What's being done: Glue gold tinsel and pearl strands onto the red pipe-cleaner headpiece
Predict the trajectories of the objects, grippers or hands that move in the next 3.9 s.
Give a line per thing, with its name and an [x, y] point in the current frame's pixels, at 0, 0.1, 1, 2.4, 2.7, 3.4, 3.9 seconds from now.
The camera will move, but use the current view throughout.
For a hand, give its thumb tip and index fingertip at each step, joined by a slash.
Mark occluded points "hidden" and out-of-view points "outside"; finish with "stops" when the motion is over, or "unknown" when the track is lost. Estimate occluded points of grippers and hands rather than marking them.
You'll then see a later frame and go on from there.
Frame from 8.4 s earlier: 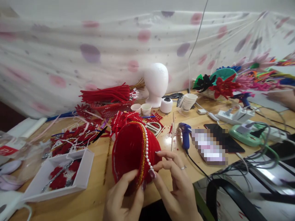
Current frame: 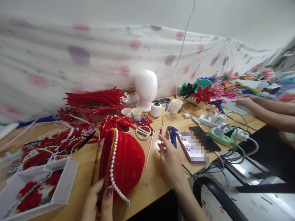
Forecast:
red pipe-cleaner headpiece: hidden [121, 159] [117, 164] hidden hidden [123, 165] [123, 167]
white pearl strand: hidden [112, 166] [121, 158] [126, 157] [128, 155] stops
right hand: [159, 146]/[156, 135] [157, 149]/[153, 144] [143, 165]/[140, 165] [152, 154]/[150, 162] [151, 165]/[151, 170] [138, 192]/[140, 193] [136, 192]/[139, 193]

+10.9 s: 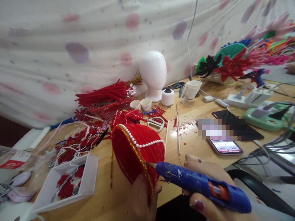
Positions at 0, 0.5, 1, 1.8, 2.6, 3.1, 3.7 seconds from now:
blue hot glue gun: [203, 186] hidden hidden [195, 178] [196, 128] [195, 134] [195, 134]
left hand: [156, 185]/[152, 175] [154, 186]/[152, 174] [153, 187]/[149, 175] [153, 185]/[150, 175] [153, 184]/[150, 173] [151, 182]/[150, 172] [152, 181]/[151, 169]

